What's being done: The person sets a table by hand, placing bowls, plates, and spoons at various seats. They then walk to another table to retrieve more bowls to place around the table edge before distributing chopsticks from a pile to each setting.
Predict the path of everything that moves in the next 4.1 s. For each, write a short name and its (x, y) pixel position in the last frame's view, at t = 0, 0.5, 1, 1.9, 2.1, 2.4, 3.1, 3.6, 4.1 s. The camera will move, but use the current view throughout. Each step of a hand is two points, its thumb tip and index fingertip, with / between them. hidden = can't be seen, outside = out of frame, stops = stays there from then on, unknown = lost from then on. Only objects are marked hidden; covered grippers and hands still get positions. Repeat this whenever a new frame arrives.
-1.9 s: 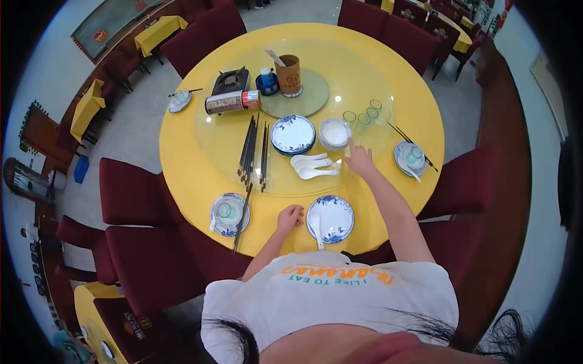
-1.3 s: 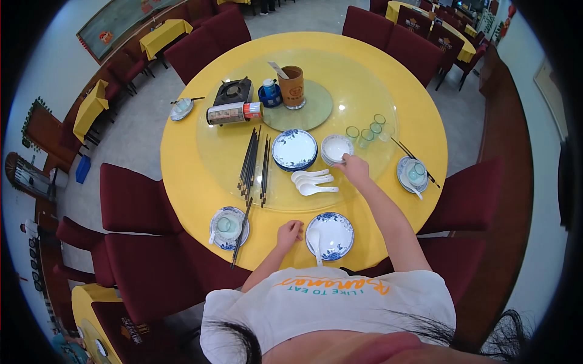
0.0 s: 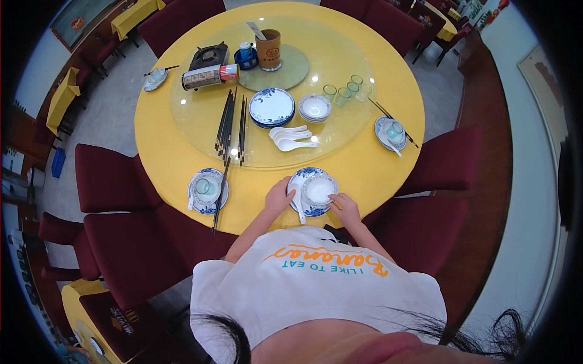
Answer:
clear drinking glass: (363, 93) (363, 93) (363, 93) (363, 93) (363, 93) (363, 93) (366, 88) (365, 93) (370, 110)
right hand: (329, 205)/(331, 197) (320, 207)/(323, 195) (345, 156)/(353, 139) (342, 115)/(350, 105) (345, 109)/(355, 99) (345, 97)/(354, 85) (350, 85)/(357, 79) (364, 94)/(361, 88) (374, 108)/(369, 103)

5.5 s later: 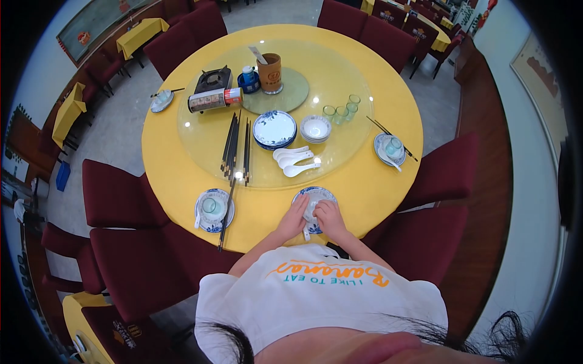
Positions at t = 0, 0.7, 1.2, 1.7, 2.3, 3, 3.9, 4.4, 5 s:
pair of black chopsticks: (246, 151) (246, 151) (246, 151) (246, 151) (244, 130) (245, 129) (280, 181) (318, 191) (325, 197)
left hand: (304, 218)/(308, 197) (271, 146)/(267, 135) (273, 144)/(269, 134) (249, 146)/(243, 136) (250, 144)/(244, 144) (241, 128)/(240, 132) (278, 188)/(280, 191) (330, 207)/(331, 200) (316, 224)/(315, 199)
right hand: (318, 216)/(317, 214) (340, 228)/(348, 212) unknown

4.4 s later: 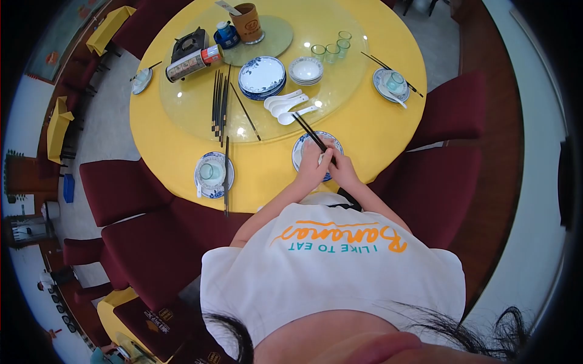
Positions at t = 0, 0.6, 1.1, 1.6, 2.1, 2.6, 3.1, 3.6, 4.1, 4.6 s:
small white bowl: (319, 151) (319, 151) (319, 152) (318, 152) (319, 153) (319, 152) (318, 152) (317, 153) (329, 148) (351, 139)
blue-patterned plate: (318, 155) (318, 155) (319, 156) (320, 156) (320, 157) (320, 156) (318, 156) (318, 157) (329, 153) (349, 143)
white ceramic spoon: (308, 175) (308, 175) (312, 180) (312, 179) (312, 180) (310, 179) (309, 178) (308, 175) (324, 173) (343, 162)
clear drinking glass: (320, 152) (320, 152) (320, 150) (319, 150) (320, 151) (319, 151) (318, 151) (317, 152) (330, 147) (352, 137)
pair of black chopsticks: (313, 136) (327, 141) (333, 147) (331, 143) (332, 142) (332, 143) (332, 142) (334, 150) (340, 142) (360, 133)
left hand: (332, 153)/(332, 144) (321, 172)/(316, 145) (317, 173)/(301, 143) (315, 173)/(297, 143) (314, 171)/(296, 142) (312, 171)/(297, 143) (308, 171)/(295, 143) (301, 164)/(295, 152) (316, 164)/(314, 151) (335, 150)/(337, 143)
right hand: (324, 161)/(325, 154) (336, 166)/(343, 158) (340, 170)/(345, 158) (341, 167)/(347, 154) (341, 162)/(344, 153) (345, 163)/(345, 158) (340, 161)/(344, 152) (350, 163)/(352, 156) (364, 165)/(372, 155) (373, 166)/(385, 155)

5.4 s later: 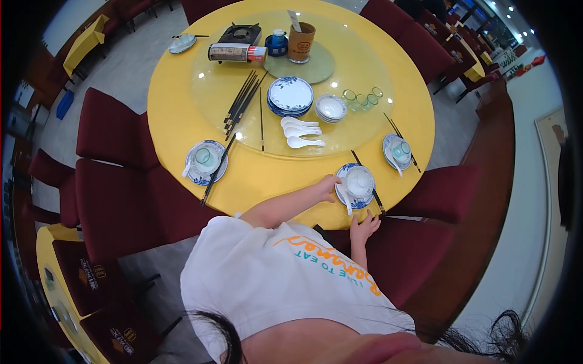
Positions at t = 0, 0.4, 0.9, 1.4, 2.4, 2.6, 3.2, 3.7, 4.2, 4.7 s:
left hand: (341, 183)/(340, 181) (262, 177)/(269, 178) (221, 171)/(226, 168) (218, 173)/(224, 168) (217, 177)/(224, 175) (217, 177)/(224, 175) (206, 259)/(210, 258) (184, 277)/(187, 275) (139, 249)/(142, 247) (149, 208)/(154, 206)
right hand: (355, 217)/(370, 211) (356, 217)/(371, 210) (355, 207)/(371, 200) (354, 202)/(368, 194) (303, 235)/(306, 221) (303, 248)/(309, 234) (322, 311)/(326, 307) (315, 336)/(310, 336) (268, 281)/(268, 282) (232, 221)/(237, 218)

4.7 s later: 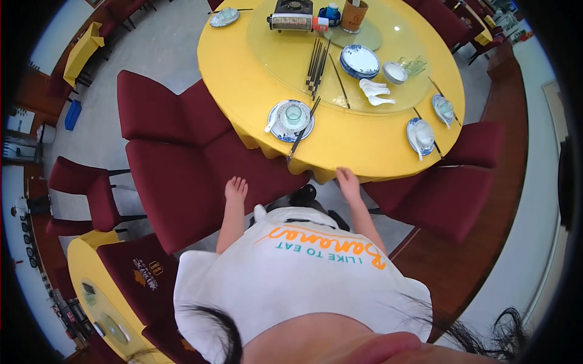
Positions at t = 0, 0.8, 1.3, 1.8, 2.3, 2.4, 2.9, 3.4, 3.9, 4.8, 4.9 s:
blue-patterned plate: (291, 121) (291, 121) (292, 122) (285, 124) (278, 127) (275, 126) (253, 108) (242, 85) stops
small white bowl: (292, 116) (292, 116) (293, 119) (286, 122) (279, 124) (275, 123) (253, 104) (242, 81) stops
green drinking glass: (293, 114) (293, 114) (294, 117) (287, 120) (279, 122) (276, 121) (252, 101) (241, 79) (243, 73) stops
white ceramic spoon: (272, 122) (272, 122) (272, 125) (266, 128) (259, 131) (256, 131) (235, 114) (225, 92) (224, 86) stops
pair of black chopsticks: (303, 129) (303, 129) (306, 128) (301, 130) (293, 134) (291, 132) (269, 112) (253, 93) stops
left hand: (230, 179)/(235, 176) (260, 118)/(262, 116) (272, 112)/(272, 108) (264, 116)/(265, 112) (258, 119)/(258, 115) (255, 118)/(255, 115) (234, 103)/(233, 99) (225, 81)/(225, 78) (221, 79)/(216, 74) (304, 145)/(308, 131) (304, 145)/(307, 131)
right hand: (338, 172)/(339, 169) (324, 143)/(328, 138) (312, 128)/(314, 127) (306, 125)/(308, 129) (297, 129)/(301, 133) (294, 128)/(298, 132) (269, 108)/(275, 109) (257, 86)/(261, 90) (316, 100)/(316, 100) (367, 68)/(371, 75) (366, 72)/(374, 75)

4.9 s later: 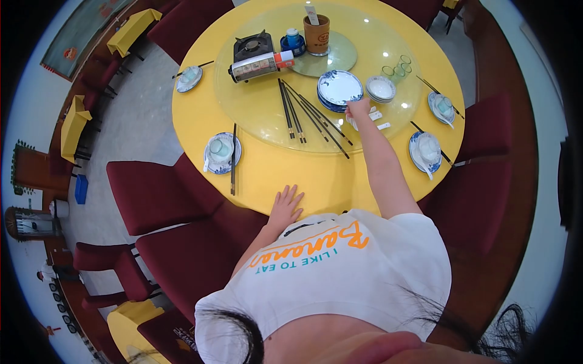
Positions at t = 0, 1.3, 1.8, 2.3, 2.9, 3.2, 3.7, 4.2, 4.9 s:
blue-patterned plate: (340, 88) (338, 111) (325, 182) stops
small white bowl: (381, 87) (381, 87) (381, 87) (381, 87) (381, 87) (380, 86) (381, 89) (338, 140) (324, 187)
left hand: (301, 209)/(301, 193) (300, 206)/(299, 192) (298, 186)/(300, 181) (300, 189)/(301, 183) (292, 189)/(297, 187) (291, 188)/(296, 187) (291, 188)/(296, 186) (301, 188)/(297, 183) (318, 205)/(309, 184)
right hand: (348, 102)/(358, 101) (358, 125)/(363, 119) (346, 187)/(349, 179) (347, 188)/(350, 181) (371, 119)/(376, 106) (376, 105)/(378, 95) (379, 93)/(382, 93) (352, 149)/(352, 145) (341, 199)/(338, 196)

